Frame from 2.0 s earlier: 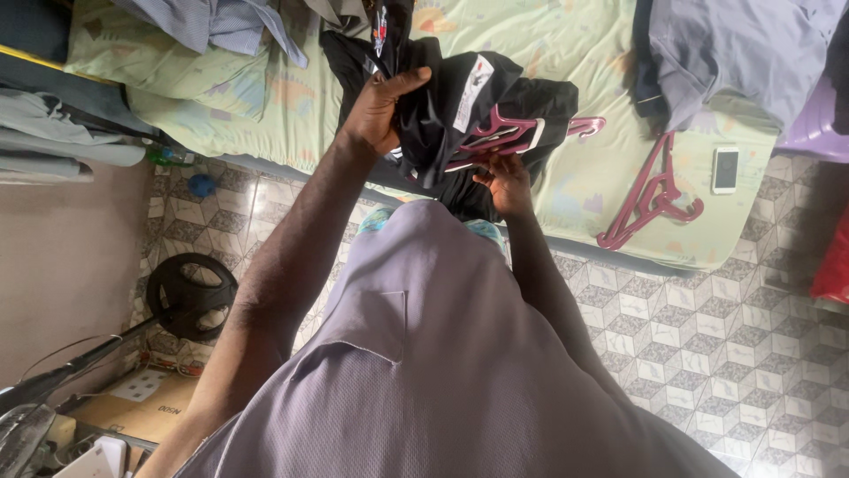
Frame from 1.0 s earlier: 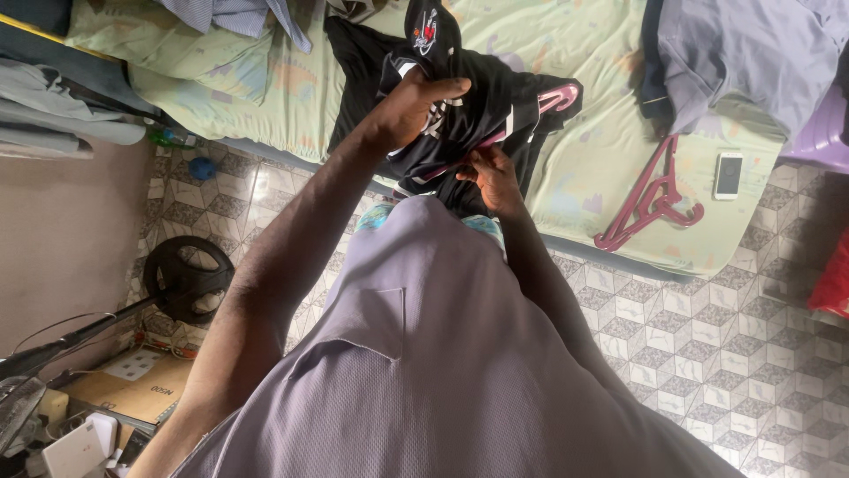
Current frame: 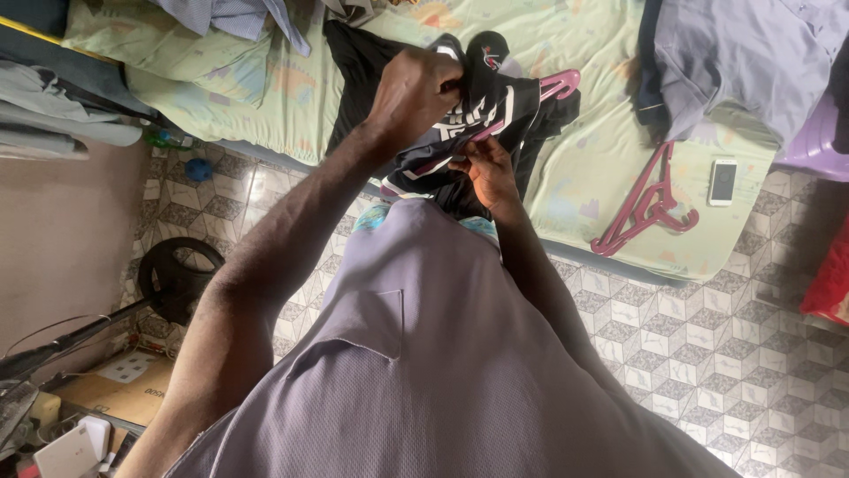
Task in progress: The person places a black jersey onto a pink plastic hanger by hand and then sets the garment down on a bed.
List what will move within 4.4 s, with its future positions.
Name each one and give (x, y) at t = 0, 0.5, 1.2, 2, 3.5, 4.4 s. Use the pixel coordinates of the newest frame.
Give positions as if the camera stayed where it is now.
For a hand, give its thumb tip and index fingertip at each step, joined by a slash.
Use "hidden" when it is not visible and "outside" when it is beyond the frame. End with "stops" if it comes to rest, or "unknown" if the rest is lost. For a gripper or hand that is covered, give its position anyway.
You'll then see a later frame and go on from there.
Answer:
black jersey with white trim: (475, 113) (474, 110) (478, 110) (456, 133) (498, 120) (526, 101)
pink plastic hanger: (491, 122) (493, 123) (494, 114) (472, 108) (536, 105) (634, 75)
left hand: (451, 90)/(453, 77) (449, 83)/(434, 22) (461, 61)/(459, 65) (470, 67)/(460, 69) (434, 83)/(434, 49) (411, 161)/(424, 151)
right hand: (471, 147)/(469, 141) (480, 145)/(476, 138) (476, 133)/(470, 128) (473, 83)/(479, 81) (578, 66)/(574, 82) (669, 53)/(651, 72)

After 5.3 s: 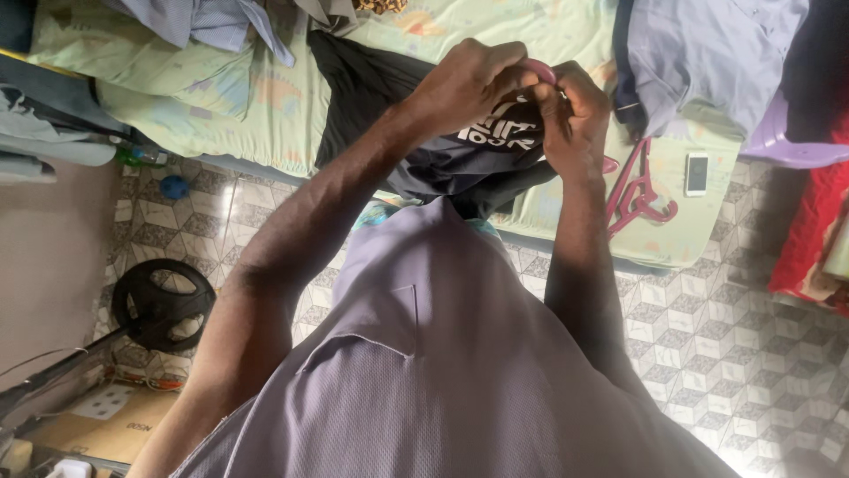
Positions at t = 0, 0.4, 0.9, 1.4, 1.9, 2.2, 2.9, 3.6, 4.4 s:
black jersey with white trim: (484, 153) (486, 140) (482, 141) (483, 137) (503, 116) (490, 123) (473, 135) (462, 137) (477, 142)
pink plastic hanger: (531, 100) (495, 96) (475, 97) (466, 96) (440, 66) (442, 57) (472, 74) (451, 76) (467, 84)
left hand: (532, 76)/(523, 74) (493, 61)/(480, 70) (471, 62)/(462, 72) (454, 66)/(447, 79) (415, 31)/(423, 26) (420, 20)/outside (466, 48)/(451, 60) (428, 28)/(433, 27) (451, 45)/(449, 53)
right hand: (538, 80)/(536, 88) (584, 113)/(561, 131) (516, 122)/(496, 124) (550, 112)/(538, 129) (643, 151)/(632, 151) (587, 195)/(587, 194) (532, 89)/(513, 112) (502, 143)/(492, 157) (574, 120)/(577, 113)

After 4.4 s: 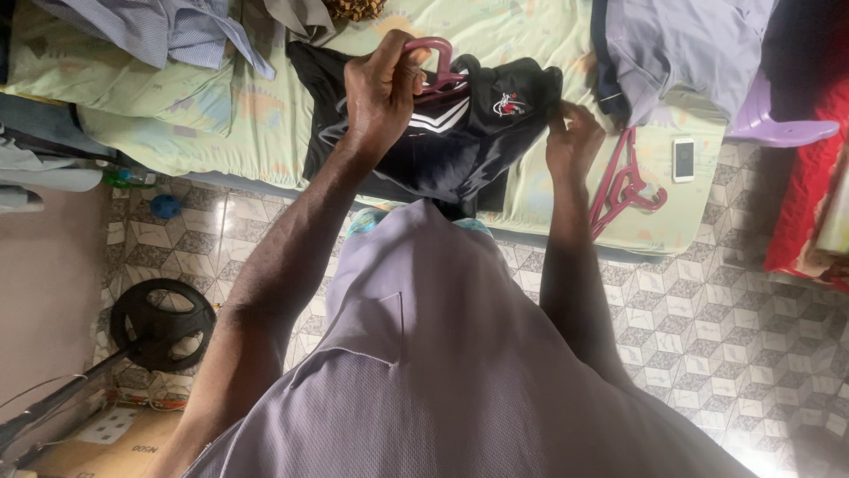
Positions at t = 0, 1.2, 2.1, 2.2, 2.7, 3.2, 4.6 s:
black jersey with white trim: (458, 139) (436, 154) (446, 142) (448, 142) (454, 142) (457, 141) (461, 145)
pink plastic hanger: (440, 82) (445, 95) (481, 91) (486, 91) (497, 92) (498, 86) (485, 67)
left hand: (421, 45)/(420, 53) (446, 64)/(432, 58) (413, 83)/(403, 82) (411, 81)/(405, 75) (411, 83)/(408, 83) (416, 125)/(403, 108) (443, 68)/(427, 66)
right hand: (553, 109)/(556, 102) (453, 76)/(448, 58) (498, 71)/(489, 62) (503, 71)/(494, 63) (520, 69)/(516, 68) (550, 69)/(541, 62) (580, 62)/(582, 40)

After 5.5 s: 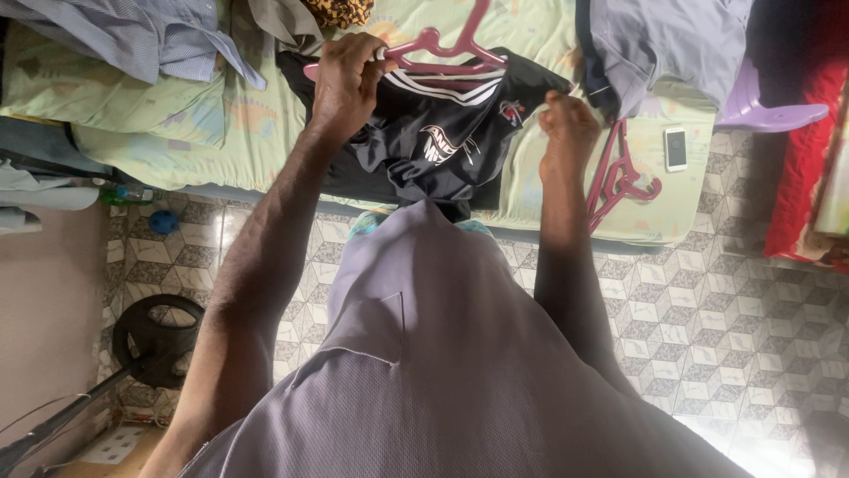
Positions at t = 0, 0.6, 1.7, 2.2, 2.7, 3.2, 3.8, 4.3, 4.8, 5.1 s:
black jersey with white trim: (448, 137) (450, 135) (439, 144) (431, 142) (451, 68) (492, 51) (465, 83) (457, 98) (448, 120) (451, 133)
pink plastic hanger: (454, 58) (457, 48) (454, 53) (463, 50) hidden hidden (572, 1) (562, 9) (532, 54) (530, 69)
left hand: (388, 57)/(382, 52) (387, 52)/(381, 41) (399, 57)/(394, 52) (394, 38)/(393, 34) (391, 32)/(381, 22) (363, 75)/(346, 62) (399, 37)/(369, 25) (373, 40)/(368, 32) (388, 88)/(391, 114) (386, 105)/(391, 107)
right hand: (555, 98)/(555, 101) (578, 95)/(582, 105) (497, 97)/(497, 114) (506, 58)/(521, 38) outside outside (631, 3)/(644, 1) (609, 25)/(623, 22) (568, 70)/(576, 61) (561, 83)/(571, 75)

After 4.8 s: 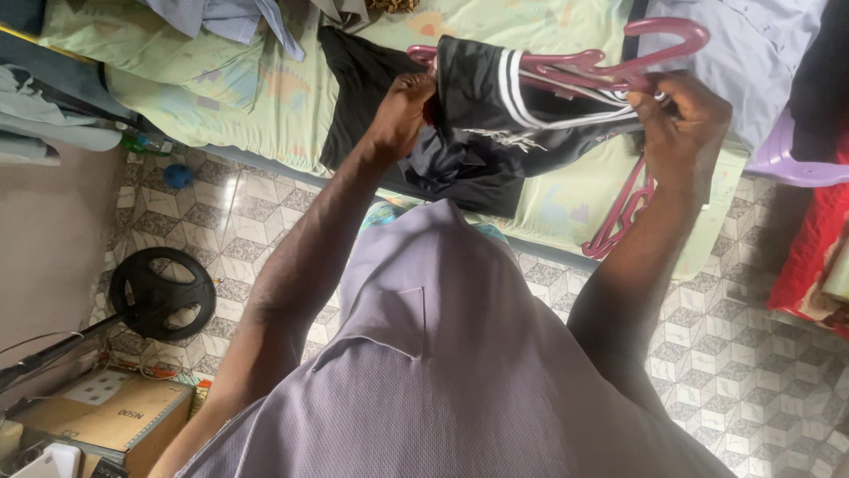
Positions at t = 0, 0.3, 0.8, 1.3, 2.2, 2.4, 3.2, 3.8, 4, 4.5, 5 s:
black jersey with white trim: (497, 126) (499, 140) (495, 149) (474, 149) (499, 153) (502, 153) (506, 149) (505, 150) (509, 149) (496, 146) (492, 151)
pink plastic hanger: (597, 73) (592, 88) (575, 112) (530, 127) (573, 166) (578, 161) (544, 111) (526, 112) (525, 117) (520, 117) (514, 125)
left hand: (442, 84)/(439, 110) (439, 102)/(444, 105) (435, 134)/(454, 123) (413, 120)/(428, 117) (430, 106)/(421, 91) (433, 112)/(421, 81) (455, 117)/(454, 98) (471, 117)/(474, 109) (469, 122)/(473, 111) stops
right hand: (632, 95)/(641, 87) (621, 108)/(633, 101) (607, 126)/(613, 110) (562, 142)/(564, 130) (597, 184)/(604, 176) (606, 178)/(613, 166) (581, 119)/(589, 104) (560, 122)/(567, 102) (560, 123)/(563, 100) (582, 130)/(583, 109) (560, 143)/(571, 131)

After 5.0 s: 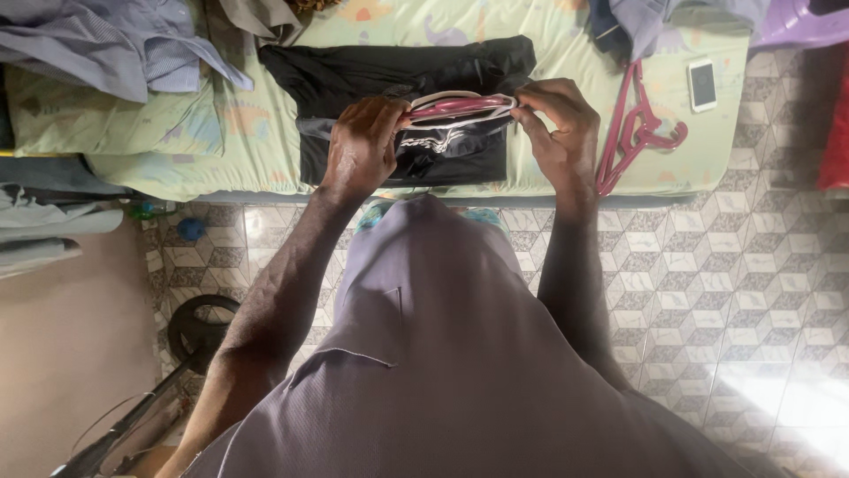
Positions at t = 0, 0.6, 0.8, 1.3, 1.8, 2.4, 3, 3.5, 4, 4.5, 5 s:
black jersey with white trim: (444, 139) (457, 136) (461, 133) (515, 109) (581, 118) (606, 146) (473, 111) (435, 93) (432, 92) (458, 84) (484, 78)
pink plastic hanger: (458, 106) (471, 104) (475, 99) (555, 56) (757, 126) (618, 33) (392, 94) (364, 83) (387, 81) (426, 91) (456, 96)
left hand: (405, 116)/(403, 106) (413, 110)/(413, 103) (416, 105)/(415, 99) (467, 79)/(484, 69) (659, 154)/(661, 138) (539, 125)/(535, 114) (381, 130)/(379, 133) (359, 122)/(355, 120) (372, 125)/(369, 117) (383, 114)/(379, 109) (412, 90)/(415, 76)
right hand: (513, 108)/(519, 92) (527, 110)/(542, 85) (532, 105)/(569, 63) (537, 99)/(592, 71) (674, 53)/(635, 62) (664, 65)/(667, 56) (425, 100)/(430, 97) (359, 111)/(369, 106) (373, 115)/(383, 111) (408, 125)/(414, 117) (431, 122)/(445, 112)

